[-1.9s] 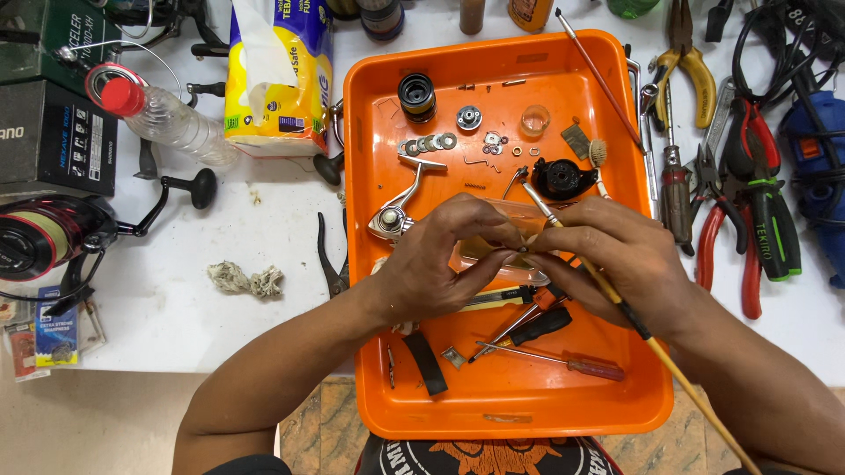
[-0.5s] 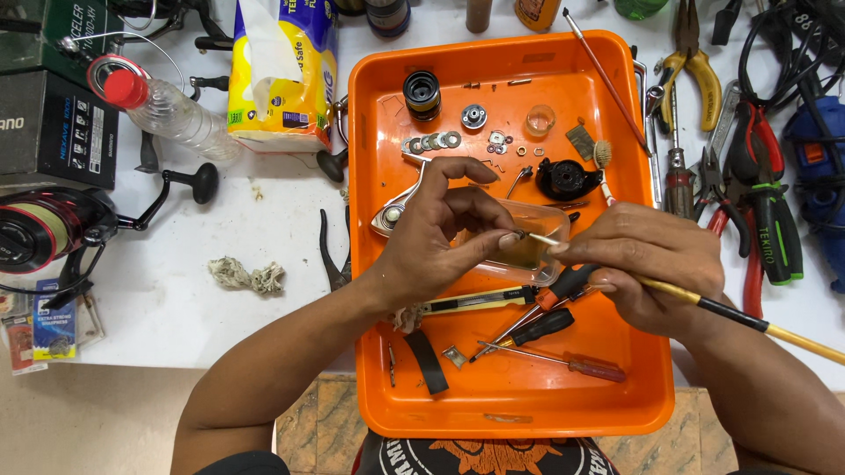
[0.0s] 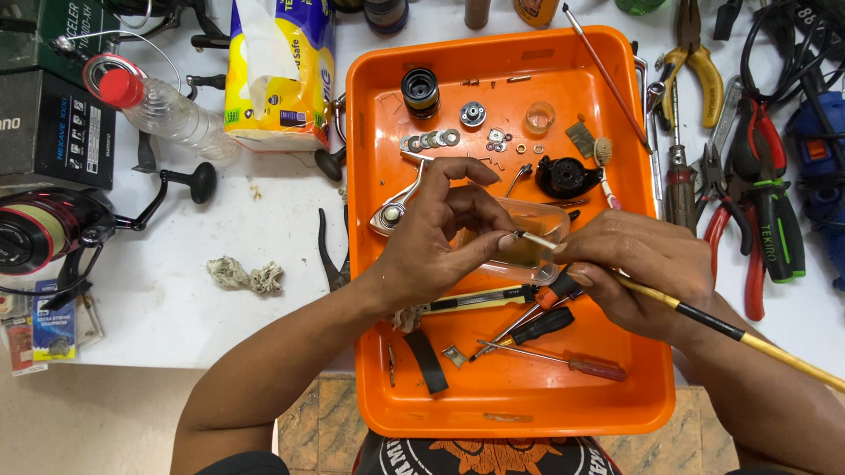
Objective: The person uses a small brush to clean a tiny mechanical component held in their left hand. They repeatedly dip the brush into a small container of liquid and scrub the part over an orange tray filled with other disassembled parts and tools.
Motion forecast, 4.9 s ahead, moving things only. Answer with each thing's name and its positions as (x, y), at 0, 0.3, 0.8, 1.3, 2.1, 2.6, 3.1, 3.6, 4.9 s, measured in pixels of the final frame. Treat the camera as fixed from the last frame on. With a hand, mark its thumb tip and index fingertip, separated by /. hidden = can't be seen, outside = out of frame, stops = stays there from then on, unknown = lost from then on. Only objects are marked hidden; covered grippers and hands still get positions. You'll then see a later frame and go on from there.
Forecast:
long yellow paintbrush with black tape band: (706, 319) (707, 313) (704, 321) (688, 263) (713, 277) (709, 289) (708, 283) (699, 293) (705, 294)
right hand: (574, 271)/(560, 253) (575, 273)/(559, 256) (572, 277)/(561, 261) (558, 242)/(559, 236) (582, 247)/(570, 242) (578, 256)/(563, 245) (573, 256)/(559, 249) (566, 260)/(557, 253) (572, 261)/(566, 252)

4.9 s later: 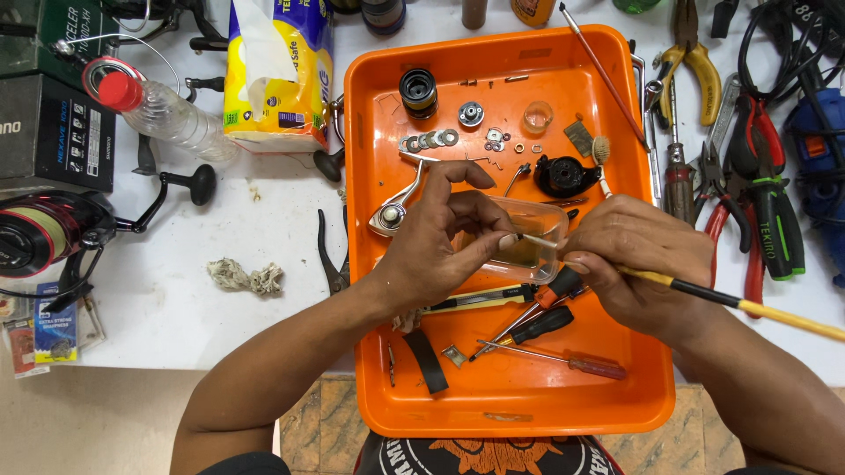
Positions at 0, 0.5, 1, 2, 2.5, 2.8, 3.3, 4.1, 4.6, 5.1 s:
left hand: (508, 238)/(487, 190) (510, 238)/(489, 191) (508, 240)/(491, 191) (510, 243)/(494, 193) (512, 252)/(495, 195) (511, 249)/(495, 197) (509, 246)/(492, 194) (512, 246)/(494, 200) stops
right hand: (570, 260)/(564, 251) (569, 260)/(564, 250) (564, 261)/(559, 250) (581, 261)/(565, 250) (582, 266)/(565, 252) (584, 270)/(564, 252) (582, 267)/(568, 251) (576, 264)/(566, 257) (571, 269)/(560, 255) (566, 268)/(561, 257)

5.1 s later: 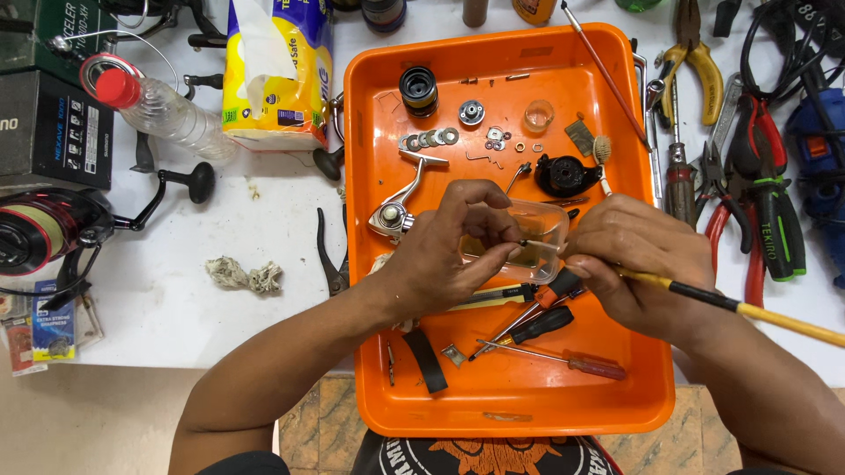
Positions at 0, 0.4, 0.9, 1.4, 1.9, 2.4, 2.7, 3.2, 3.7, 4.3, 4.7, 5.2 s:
long yellow paintbrush with black tape band: (701, 296) (702, 282) (710, 284) (708, 280) (714, 282) (712, 283) (711, 280) (729, 259) (710, 266) (705, 267) stops
right hand: (568, 269)/(562, 258) (571, 266)/(561, 257) (582, 262)/(567, 257) (578, 258)/(569, 258) (584, 259)/(570, 257) (580, 264)/(568, 262) (581, 259)/(568, 260) (585, 248)/(578, 246) (554, 256)/(569, 241) (551, 256)/(563, 245) stops

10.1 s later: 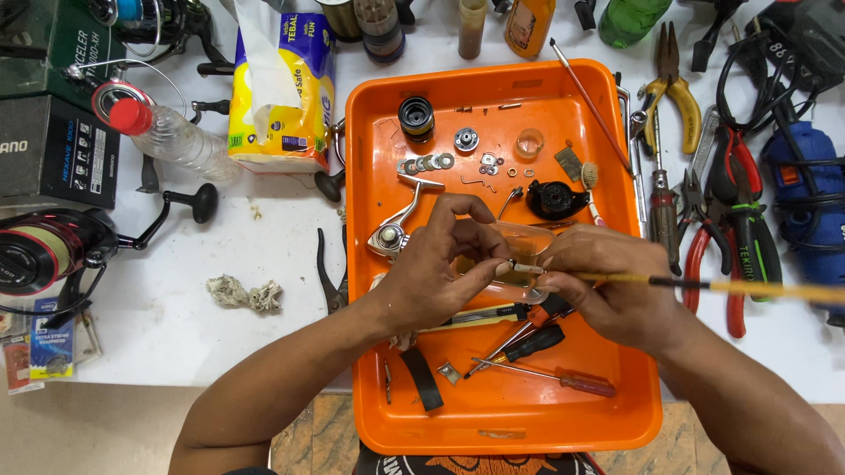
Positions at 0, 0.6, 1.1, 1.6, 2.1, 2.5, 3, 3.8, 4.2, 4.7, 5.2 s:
long yellow paintbrush with black tape band: (681, 284) (707, 293) (696, 283) (716, 285) (695, 278) (703, 247) (677, 251) (637, 295) (630, 291) (632, 288) (647, 264)
left hand: (501, 265)/(492, 218) (508, 268)/(486, 227) (506, 273)/(492, 223) (506, 273)/(492, 222) (508, 277)/(494, 226) (499, 260)/(504, 232) (496, 270)/(506, 240) (471, 304)/(489, 259) (472, 302)/(490, 255) stops
right hand: (539, 274)/(547, 272) (561, 283)/(556, 267) (545, 275)/(550, 273) (556, 274)/(560, 273) (547, 278)/(550, 273) (565, 261)/(565, 257) (547, 262)/(552, 247) (517, 289)/(520, 268) (509, 290)/(512, 271) (515, 295)/(515, 273) (531, 264)/(532, 245)

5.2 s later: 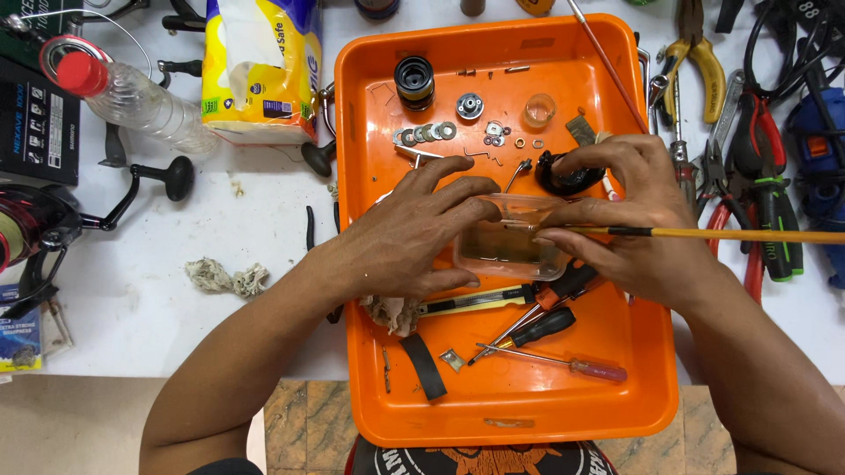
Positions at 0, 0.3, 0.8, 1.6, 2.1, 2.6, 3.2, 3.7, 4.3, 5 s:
long yellow paintbrush with black tape band: (671, 232) (657, 234) (667, 228) (659, 236) (657, 243) (654, 241) stops
left hand: (476, 278)/(493, 220) (479, 277)/(497, 217) (483, 288)/(492, 227) (488, 303)/(502, 230) (491, 302)/(501, 229) (490, 298)/(499, 231) (488, 284)/(494, 237) (487, 285)/(492, 238) (481, 281)/(504, 229) (484, 295)/(520, 230)
right hand: (540, 235)/(542, 213) (531, 259)/(535, 235) (533, 233)/(539, 211) (526, 241)/(528, 215) stops

